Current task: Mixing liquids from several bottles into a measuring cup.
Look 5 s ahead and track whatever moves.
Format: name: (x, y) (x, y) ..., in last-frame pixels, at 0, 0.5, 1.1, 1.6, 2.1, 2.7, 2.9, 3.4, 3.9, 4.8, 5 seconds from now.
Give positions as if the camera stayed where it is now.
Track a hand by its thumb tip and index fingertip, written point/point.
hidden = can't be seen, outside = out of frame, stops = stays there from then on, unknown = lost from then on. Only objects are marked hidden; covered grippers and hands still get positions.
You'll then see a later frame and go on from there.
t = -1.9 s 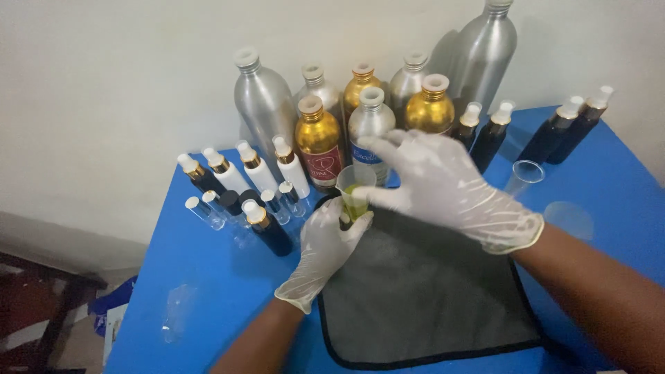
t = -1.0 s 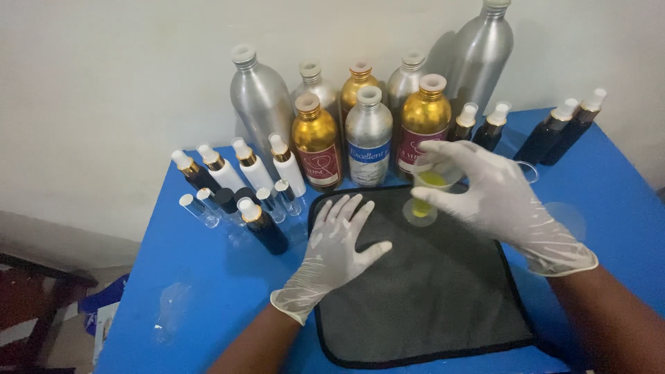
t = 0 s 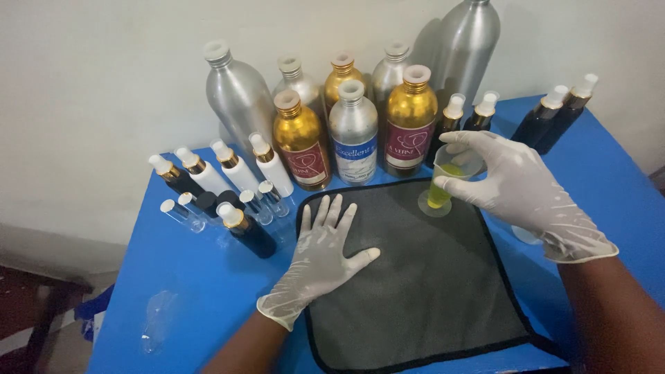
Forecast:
small clear measuring cup: (513, 174) (513, 174) (513, 174) (525, 170) (414, 228) (332, 215) (335, 209) (330, 211) (328, 212) (328, 204) (328, 206)
left hand: (377, 257)/(351, 206) (377, 254)/(352, 203) (373, 244)/(351, 201) (371, 239)/(350, 203) (374, 257)/(353, 195) (350, 220)/(334, 211) (349, 219)/(338, 206) (346, 221)/(331, 214) (345, 221)/(331, 210) (345, 221)/(328, 209) (346, 224)/(330, 219)
right hand: (437, 182)/(447, 140) (436, 185)/(447, 146) (516, 147)/(528, 131) (519, 169)/(531, 134) (459, 219)/(469, 165) (316, 198)/(352, 186) (336, 174)/(346, 165) (338, 219)/(329, 187) (339, 221)/(325, 196) (336, 107)/(355, 84) (339, 99)/(359, 82)

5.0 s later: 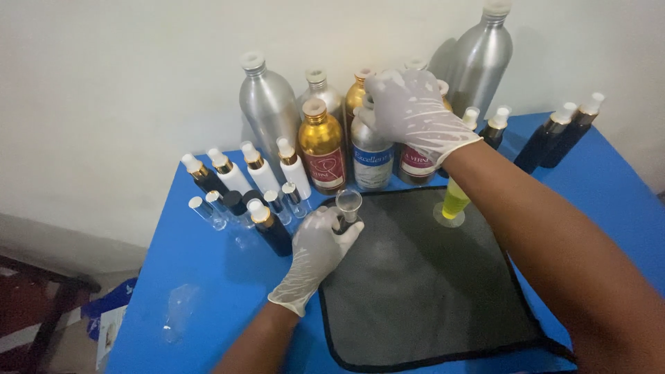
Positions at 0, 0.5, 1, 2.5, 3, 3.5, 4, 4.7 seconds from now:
silver bottle with blue label: (372, 148) (381, 137) (406, 196) (414, 243) (414, 242) (418, 245) (416, 244) (408, 244)
white bottle cap: (374, 101) (374, 101) (374, 101) (374, 101) (417, 212) (418, 213) (417, 210) hidden
left hand: (360, 228)/(345, 222) (361, 230)/(343, 224) (364, 229)/(342, 216) (424, 222)/(434, 182) (431, 230)/(412, 194) (432, 228)/(462, 184) (444, 229)/(442, 183) (370, 245)/(360, 218)
right hand: (361, 110)/(380, 95) (370, 97)/(393, 81) (406, 148)/(428, 132) (411, 286)/(406, 212) (403, 284)/(403, 215) (404, 285)/(403, 213) (402, 283)/(400, 217) (402, 285)/(404, 214)

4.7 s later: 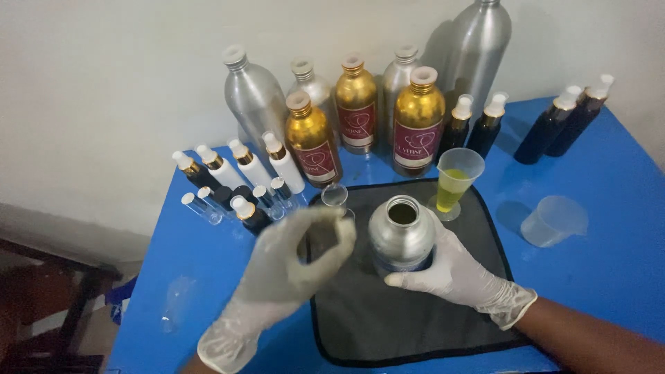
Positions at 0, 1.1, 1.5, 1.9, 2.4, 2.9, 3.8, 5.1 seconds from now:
small clear measuring cup: (336, 204) (339, 203) (335, 205) (342, 211) stops
silver bottle with blue label: (401, 240) (405, 239) (408, 235) (413, 225) (403, 225) (399, 227) (397, 221) (393, 218)
left hand: (348, 246)/(340, 218) (353, 228)/(334, 213) (349, 225)/(335, 222) (352, 230)/(338, 225) stops
right hand: (391, 284)/(396, 209) (393, 286)/(396, 224) (395, 282)/(400, 216) (393, 264)/(430, 193) (390, 268)/(421, 191) (393, 268)/(417, 190) (406, 266)/(423, 188) (408, 261)/(418, 183)

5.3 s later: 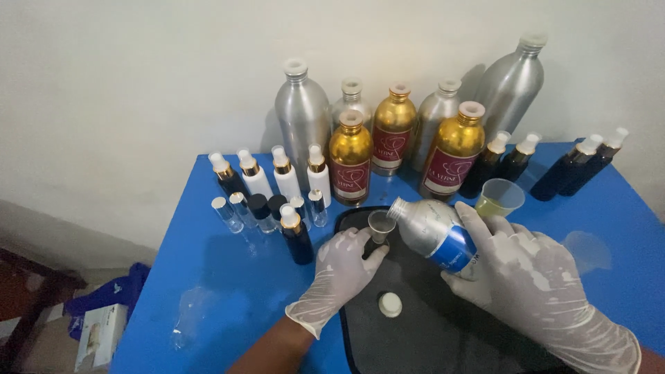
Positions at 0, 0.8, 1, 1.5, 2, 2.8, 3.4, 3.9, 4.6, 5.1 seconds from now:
silver bottle with blue label: (437, 236) (435, 233) (436, 233) (436, 233) (435, 234) (435, 234) (433, 234) (434, 235) (454, 253) (459, 251)
right hand: (452, 281)/(466, 206) (453, 279)/(463, 205) (455, 279)/(464, 205) (454, 278)/(464, 206) (451, 281)/(462, 207) (451, 281)/(464, 206) (450, 279)/(463, 205) (450, 283)/(464, 208) (438, 298)/(461, 218) (432, 288)/(446, 226)

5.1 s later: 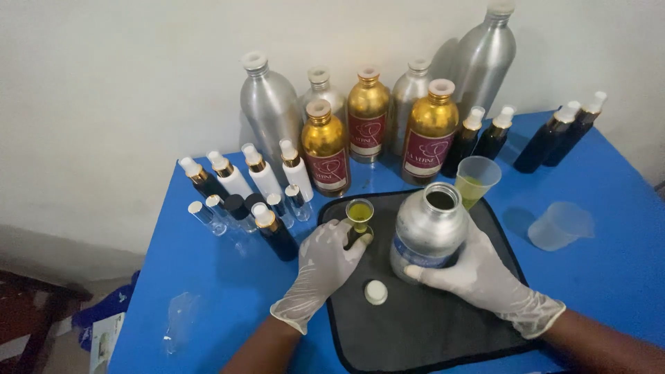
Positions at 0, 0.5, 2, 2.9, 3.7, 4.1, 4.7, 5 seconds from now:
white bottle cap: (375, 292) (375, 292) hidden (428, 194) (432, 200) (431, 201) (435, 201) hidden
right hand: (411, 274)/(425, 211) (409, 277)/(421, 213) (392, 344)/(362, 317) (435, 221)/(441, 204) (448, 214)/(418, 201) (449, 220)/(418, 197) (439, 223)/(416, 183) (416, 217)/(442, 184)

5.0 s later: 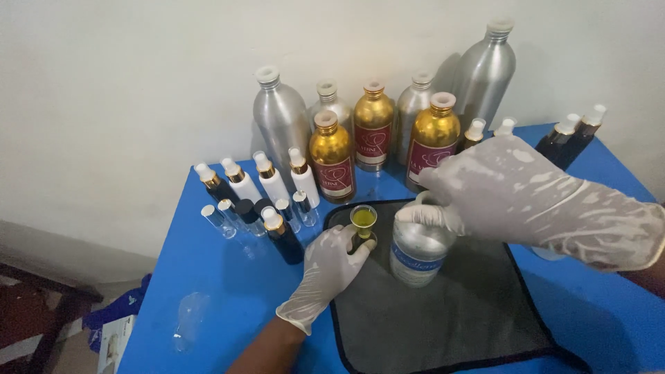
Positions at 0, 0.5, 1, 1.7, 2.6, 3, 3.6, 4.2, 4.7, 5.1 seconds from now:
silver bottle with blue label: (421, 246) (419, 244) (420, 242) (418, 188) (387, 155) (381, 153) stops
right hand: (415, 222)/(441, 192) (415, 232)/(451, 207) (427, 231)/(424, 190) (412, 156)/(426, 133) (382, 129)/(389, 100) (375, 126)/(388, 111) (376, 153)/(388, 126) (402, 288)/(414, 270) (538, 256)/(554, 218) (549, 255)/(567, 212)

